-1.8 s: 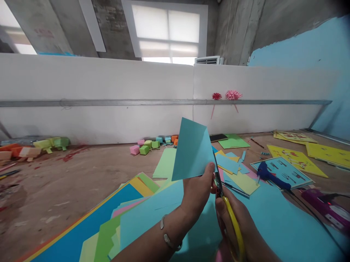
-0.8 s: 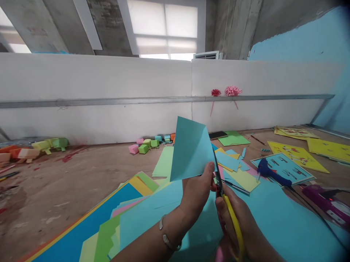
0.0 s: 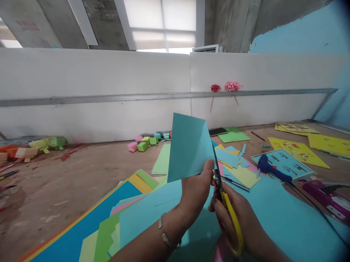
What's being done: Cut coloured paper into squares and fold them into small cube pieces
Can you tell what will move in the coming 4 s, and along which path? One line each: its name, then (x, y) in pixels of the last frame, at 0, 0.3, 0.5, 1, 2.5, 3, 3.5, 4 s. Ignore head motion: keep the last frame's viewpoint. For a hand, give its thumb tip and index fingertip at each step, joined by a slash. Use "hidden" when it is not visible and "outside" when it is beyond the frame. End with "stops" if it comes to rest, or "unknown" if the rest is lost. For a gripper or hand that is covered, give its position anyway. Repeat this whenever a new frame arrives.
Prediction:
light blue creased paper square: (189, 147) (191, 147) (191, 147) (191, 146) (180, 144) (178, 169) (178, 165) hidden
scissors with yellow and red handles: (222, 191) (222, 191) (222, 191) (224, 192) (234, 156) (241, 143) (243, 151) (243, 151)
yellow pencil: hidden hidden hidden hidden (225, 161) (225, 161) (214, 155) (214, 160)
left hand: (209, 159)/(211, 182) (211, 160)/(211, 181) (212, 161)/(211, 181) (212, 160)/(211, 179) (204, 158)/(196, 164) (196, 177)/(189, 184) (195, 176)/(189, 186) unknown
right hand: (212, 197)/(210, 195) (212, 198)/(208, 194) (212, 199)/(208, 195) (210, 191)/(209, 191) (232, 156)/(234, 153) (234, 145)/(238, 143) (211, 157)/(210, 153) (208, 166)/(210, 171)

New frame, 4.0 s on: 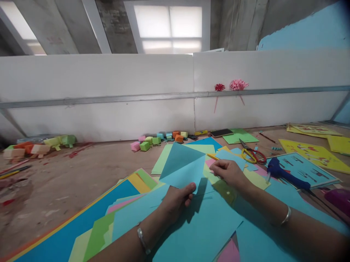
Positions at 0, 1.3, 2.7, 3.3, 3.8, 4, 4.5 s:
light blue creased paper square: hidden (203, 156) (174, 231) (177, 221) (182, 219) (189, 221) (188, 218)
slim metal craft knife: hidden hidden (217, 180) (214, 192) (213, 201) (213, 203) (209, 201)
yellow pencil: (214, 158) hidden (221, 163) stops
right hand: (209, 166)/(212, 172) (218, 177)/(218, 178) (220, 180)/(220, 184) (219, 192)/(216, 194) (217, 199)/(211, 201) (219, 199)/(212, 203) (217, 196)/(206, 200)

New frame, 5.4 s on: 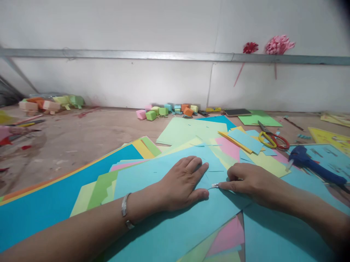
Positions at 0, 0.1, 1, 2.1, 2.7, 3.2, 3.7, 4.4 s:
light blue creased paper square: (194, 186) (194, 186) hidden hidden (189, 184) (190, 194) (195, 212) (205, 220)
slim metal craft knife: (218, 186) (217, 186) (208, 195) (187, 209) (224, 144) (226, 154) (235, 147) (224, 155)
left hand: (210, 194)/(209, 167) (209, 191)/(209, 167) (207, 187)/(208, 166) (206, 183)/(207, 167) (199, 165)/(198, 150) (190, 164)/(197, 148) (206, 192)/(218, 182) outside/(242, 250)
right hand: (230, 186)/(215, 185) (229, 187)/(215, 186) (224, 197)/(208, 197) (192, 219)/(182, 214) (226, 152)/(219, 150) (216, 164)/(216, 163) (223, 148)/(222, 152) (223, 156)/(219, 156)

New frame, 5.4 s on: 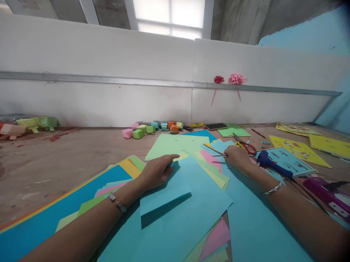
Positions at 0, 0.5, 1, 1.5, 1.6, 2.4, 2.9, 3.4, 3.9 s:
slim metal craft knife: (221, 155) (221, 153) (238, 134) (240, 138) (237, 140) (225, 152) (221, 154) (221, 152) (220, 151)
yellow creased paper square: hidden hidden (226, 149) (218, 148) (218, 148) (199, 151) (194, 170) (194, 177) (189, 171)
small light blue paper piece: (221, 146) (221, 145) (224, 134) (232, 148) (232, 152) hidden hidden hidden hidden
left hand: (171, 167)/(179, 157) (173, 165)/(179, 162) (171, 160)/(176, 157) (170, 161)/(177, 158) (170, 161)/(177, 158) (170, 152)/(172, 146) (181, 167)/(182, 153) (174, 154)/(164, 151) (174, 152)/(162, 146)
right hand: (225, 154)/(227, 156) (225, 153)/(226, 153) (239, 135)/(235, 134) (242, 139)/(241, 141) (234, 142)/(234, 141) (214, 148)/(214, 152) (205, 157)/(211, 163) (207, 151)/(211, 150) (206, 160)/(211, 162)

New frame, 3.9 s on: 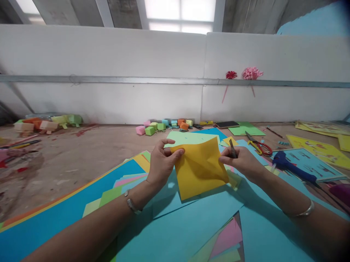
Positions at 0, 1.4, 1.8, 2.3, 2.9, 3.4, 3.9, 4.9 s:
slim metal craft knife: (233, 149) (235, 143) (235, 139) (229, 140) (227, 140) (220, 153) (208, 174) (209, 183)
yellow creased paper square: (200, 169) (207, 161) (197, 153) (199, 156) (199, 157) (191, 152) (184, 168) (182, 170)
left hand: (185, 149)/(174, 143) (185, 153)/(180, 156) (178, 147)/(175, 150) (179, 149)/(176, 152) (179, 151)/(183, 149) (173, 142)/(172, 144) (178, 160)/(180, 154) (199, 185)/(202, 170)
right hand: (217, 158)/(222, 160) (226, 141)/(228, 148) (240, 138)/(236, 141) (235, 141)/(230, 135) (237, 142)/(227, 137) (219, 158)/(217, 153) (211, 173)/(207, 172) (215, 181)/(209, 184)

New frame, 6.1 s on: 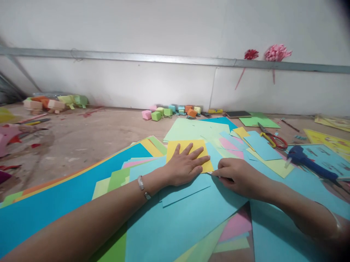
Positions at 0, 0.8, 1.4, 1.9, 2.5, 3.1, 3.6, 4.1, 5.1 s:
slim metal craft knife: (213, 173) (225, 178) (221, 181) (218, 181) (223, 177) (220, 178) (213, 181) (202, 186) (249, 158)
yellow creased paper square: (190, 157) (193, 161) (194, 162) stops
right hand: (218, 175)/(212, 179) (227, 177)/(220, 183) (223, 180)/(216, 187) (221, 180)/(216, 188) (229, 175)/(224, 184) (230, 179)/(225, 187) (220, 183)/(219, 192) (209, 188)/(207, 197) (216, 172)/(211, 176)

